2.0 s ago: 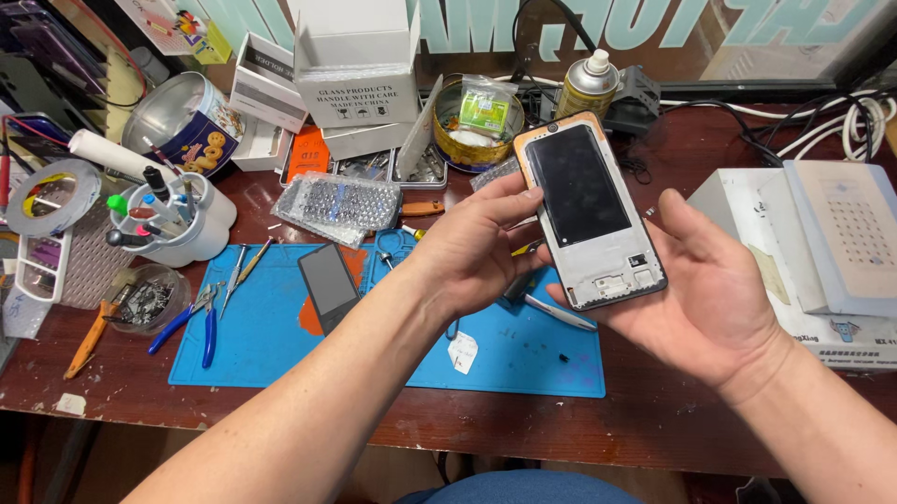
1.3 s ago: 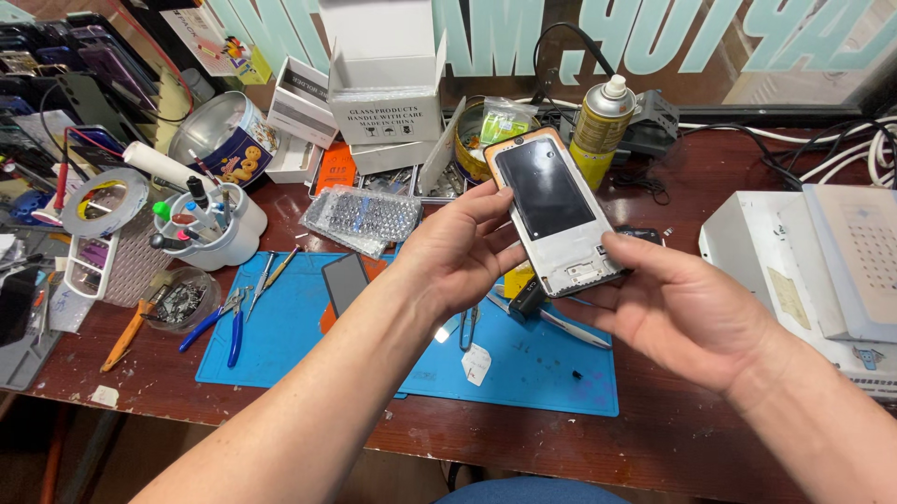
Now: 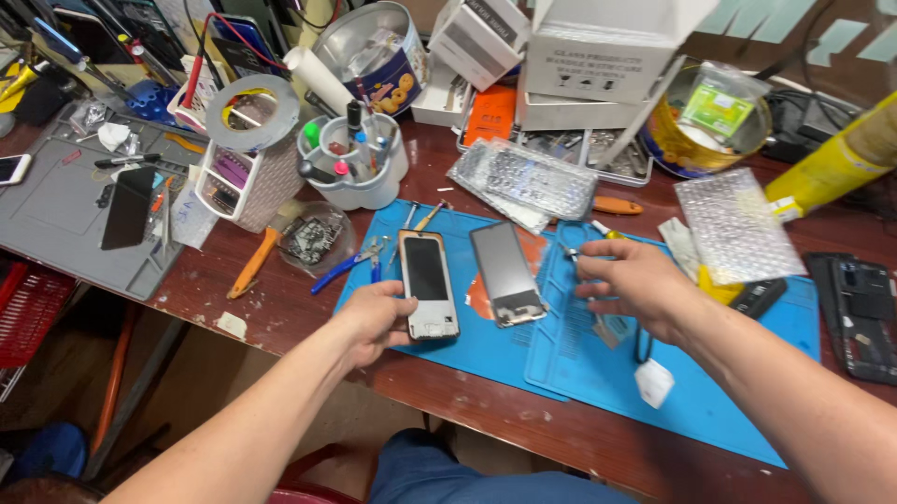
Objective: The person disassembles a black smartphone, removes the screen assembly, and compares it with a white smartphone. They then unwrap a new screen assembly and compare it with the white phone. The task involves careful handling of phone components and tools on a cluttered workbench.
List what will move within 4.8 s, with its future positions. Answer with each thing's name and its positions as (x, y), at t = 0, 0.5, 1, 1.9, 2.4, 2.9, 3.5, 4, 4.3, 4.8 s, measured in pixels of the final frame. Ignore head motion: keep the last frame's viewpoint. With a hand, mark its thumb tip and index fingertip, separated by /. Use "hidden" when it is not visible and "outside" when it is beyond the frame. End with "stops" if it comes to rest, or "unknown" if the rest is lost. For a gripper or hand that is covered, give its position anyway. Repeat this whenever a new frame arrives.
phone chassis without screen: (428, 286) (443, 296) (435, 309) stops
bubble-wrapped screen with dark lettering: (535, 179) (535, 179) (535, 179) (548, 183) (546, 179) (556, 172) (556, 175) (556, 175) (556, 175) hidden
bubble-wrapped silvery screen: hidden hidden hidden hidden hidden hidden (614, 20) (642, 12) (555, 98) (533, 157)
left hand: (412, 302)/(418, 291) (422, 306)/(412, 306) (477, 251)/(482, 259) (491, 172)/(489, 180) (501, 163)/(512, 163) (510, 154)/(511, 166) (605, 96)/(590, 49) (604, 64)/(622, 71) (535, 136)/(548, 139) (511, 178)/(510, 184)
right hand: (581, 265)/(580, 255) (583, 254)/(581, 256) (654, 263)/(655, 260) (611, 196)/(611, 196) (599, 204)/(588, 206) (607, 196)/(607, 195) (650, 22)/(649, 21) (700, 20)/(684, 31) (648, 125)/(645, 113) (640, 59)/(631, 37)

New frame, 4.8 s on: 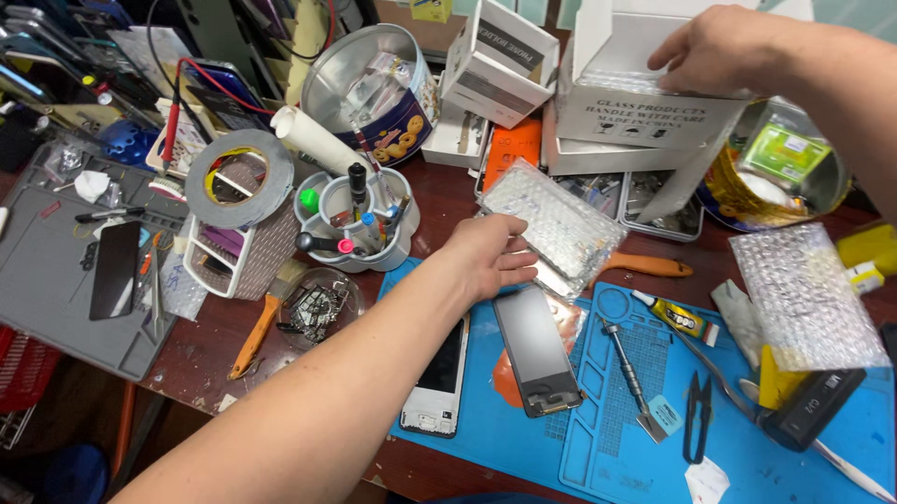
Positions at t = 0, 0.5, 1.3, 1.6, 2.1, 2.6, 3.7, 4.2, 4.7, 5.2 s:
bubble-wrapped silvery screen: (554, 224) (592, 253) (592, 253) (592, 253) hidden hidden hidden hidden hidden hidden
bubble-wrapped screen marked not 13/14: (631, 63) (704, 30) (598, 180) (558, 200) (562, 221) (586, 230) hidden hidden hidden hidden
bubble-wrapped screen with green sticker: hidden hidden hidden hidden (659, 73) (757, 50) (560, 218) (609, 264) stops
bubble-wrap sleeve marked not 10/12 pro: hidden hidden hidden hidden hidden hidden (662, 99) (761, 49) (671, 209) (625, 237)
new XJE replacement screen: hidden hidden hidden hidden hidden hidden hidden hidden (665, 206) (620, 231)
left hand: (520, 225)/(517, 227) (552, 184)/(557, 190) (558, 206)/(569, 201) (516, 209)/(524, 209) (505, 224)/(508, 228) (555, 176)/(558, 181) (510, 214)/(518, 218) (538, 196)/(540, 201) (593, 163)/(605, 174) (560, 228)/(575, 210)
right hand: (669, 83)/(656, 54) (728, 14)/(716, 20) (698, 202)/(678, 189) (731, 132)/(738, 108) (687, 78)/(671, 67) (766, 18)/(744, 18) (676, 107)/(666, 93) (732, 44)/(717, 49) (709, 193)/(679, 203) (710, 219)/(701, 174)

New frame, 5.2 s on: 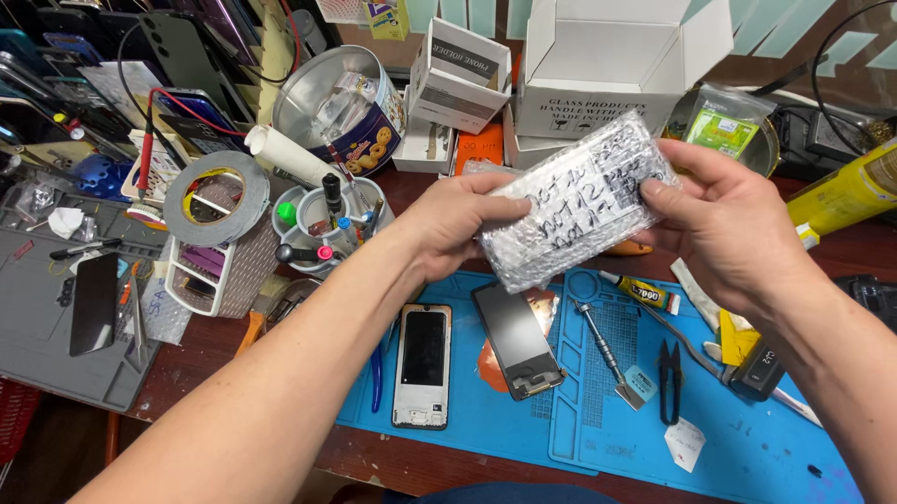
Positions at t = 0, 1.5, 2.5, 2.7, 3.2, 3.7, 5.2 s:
phone chassis without screen: (422, 365) (422, 365) (422, 365) (422, 365) (422, 365) (422, 365) (436, 332)
bubble-wrap sleeve marked not 10/12 pro: (577, 203) (582, 206) (765, 16) (658, 29) (616, 74) stops
new XJE replacement screen: (577, 203) (580, 206) (513, 188) (514, 190) (529, 204) (543, 255) (495, 302)
left hand: (522, 205)/(535, 189) (493, 208)/(504, 198) (445, 196)/(450, 191) (446, 195)/(451, 188) (458, 166)/(472, 163) (486, 228)/(491, 214) (436, 309)/(440, 312)
right hand: (654, 182)/(644, 144) (679, 195)/(653, 183) outside outside (694, 37)/(712, 15) (565, 238)/(548, 248) (522, 326)/(512, 307)

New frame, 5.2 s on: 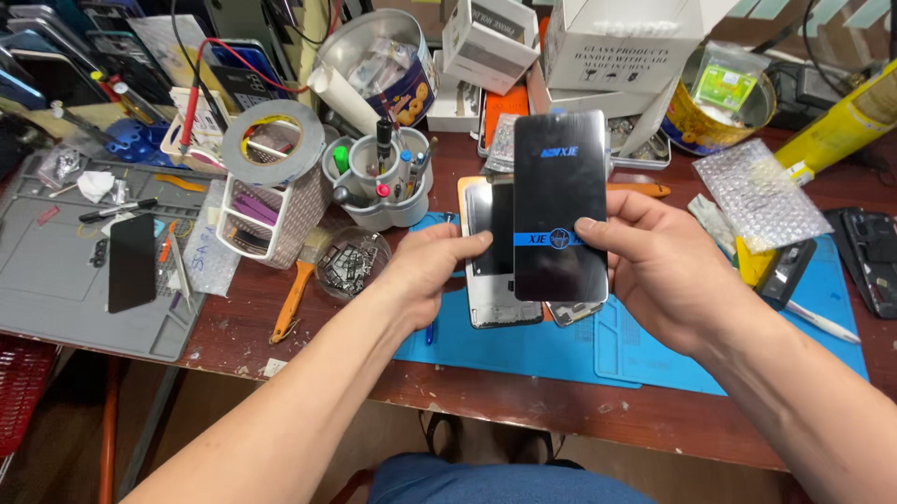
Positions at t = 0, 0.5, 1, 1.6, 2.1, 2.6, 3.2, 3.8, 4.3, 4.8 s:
phone chassis without screen: (493, 252) (502, 155) (525, 155) (572, 135) (572, 149) (573, 187) (532, 126) (523, 126) hidden hidden
new XJE replacement screen: (561, 206) (609, 95) (623, 96) (722, 9) (699, 30) (674, 90) (639, 96) (605, 114) (586, 115) (569, 131)
left hand: (487, 238)/(488, 243) (479, 103)/(541, 91) (472, 76)/(592, 70) (622, 109)/(643, 93) (602, 125)/(633, 98) (597, 158)/(627, 148) (474, 45)/(578, 33) (497, 44)/(616, 41) (499, 57)/(618, 60) (558, 92)/(608, 93)
right hand: (587, 223)/(575, 211) (646, 131)/(628, 94) (660, 120)/(636, 95) (787, 2)/(706, 1) (727, 58)/(692, 28) (692, 105)/(670, 74) (647, 145)/(653, 84) (626, 153)/(621, 94) (613, 139)/(599, 100) (589, 148)/(615, 81)

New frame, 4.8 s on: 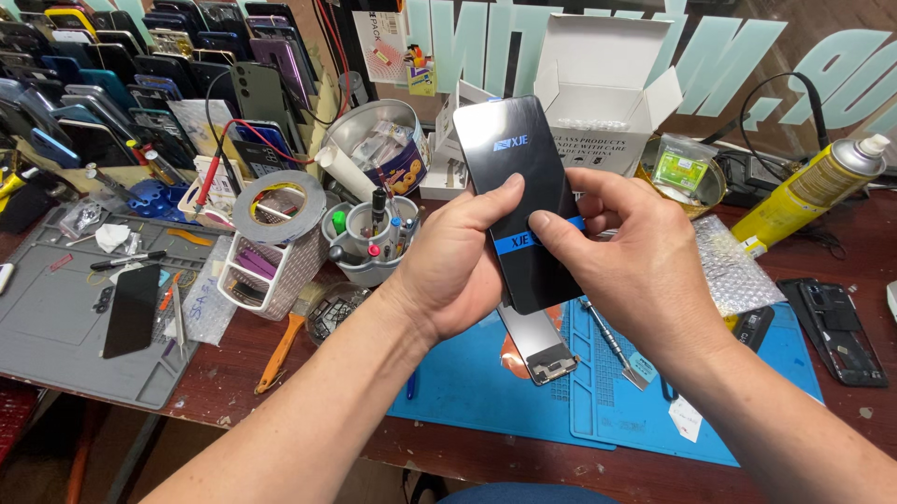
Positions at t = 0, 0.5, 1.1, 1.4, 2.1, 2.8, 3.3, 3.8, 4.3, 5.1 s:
phone chassis without screen: hidden hidden (529, 231) (527, 235) (518, 237) (508, 239) (515, 250) (503, 238) (491, 226) (471, 287)
new XJE replacement screen: (523, 204) (535, 209) (536, 208) (539, 212) (543, 219) (552, 229) (557, 225) (551, 226) (541, 228) (515, 275)
left hand: (511, 175)/(553, 177) (525, 190)/(546, 181) (517, 176)/(538, 178) (512, 171)/(535, 180) (529, 196)/(554, 198) (529, 190)/(559, 201) (526, 186)/(559, 200) (530, 199)/(557, 202) (507, 178)/(549, 193) (464, 250)/(489, 260)
right hand: (538, 219)/(558, 168) (568, 208)/(550, 176) (565, 204)/(553, 199) (568, 206)/(556, 207) (565, 229)/(582, 220) (566, 227)/(579, 214) (575, 205)/(575, 201) (567, 219)/(574, 212) (565, 222)/(572, 218) (532, 260)/(527, 262)

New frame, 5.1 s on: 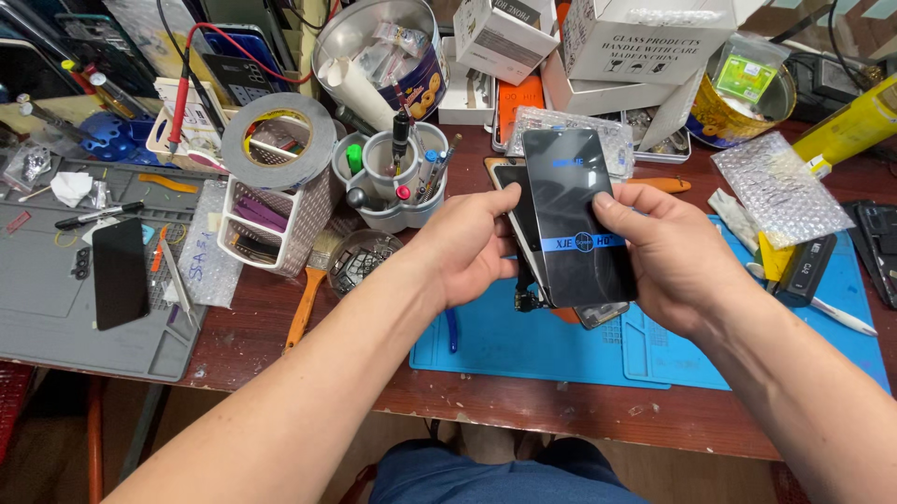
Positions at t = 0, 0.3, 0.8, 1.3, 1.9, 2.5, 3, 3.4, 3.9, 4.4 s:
phone chassis without screen: (521, 231) (535, 206) (632, 255) (644, 176) (634, 160) (666, 121) (660, 135) stops
new XJE replacement screen: (579, 217) (595, 195) (646, 157) (682, 120) (686, 104) (678, 96) (675, 187) (676, 130) (692, 166) (680, 184)
left hand: (514, 188)/(541, 198) (536, 160)/(563, 180) (595, 146)/(620, 157) (616, 87)/(661, 111) (614, 74)/(662, 82) (689, 72)/(681, 106) (718, 83)/(596, 87) (709, 86)/(604, 93) (711, 86)/(605, 91) (706, 81)/(645, 99)
right hand: (603, 199)/(593, 200) (621, 175)/(608, 173) (684, 128)/(653, 115) (726, 88)/(695, 93) (727, 65)/(696, 73) (706, 72)/(672, 92) (632, 150)/(622, 162) (659, 135)/(640, 139) (651, 137)/(636, 147) (642, 140)/(627, 149)

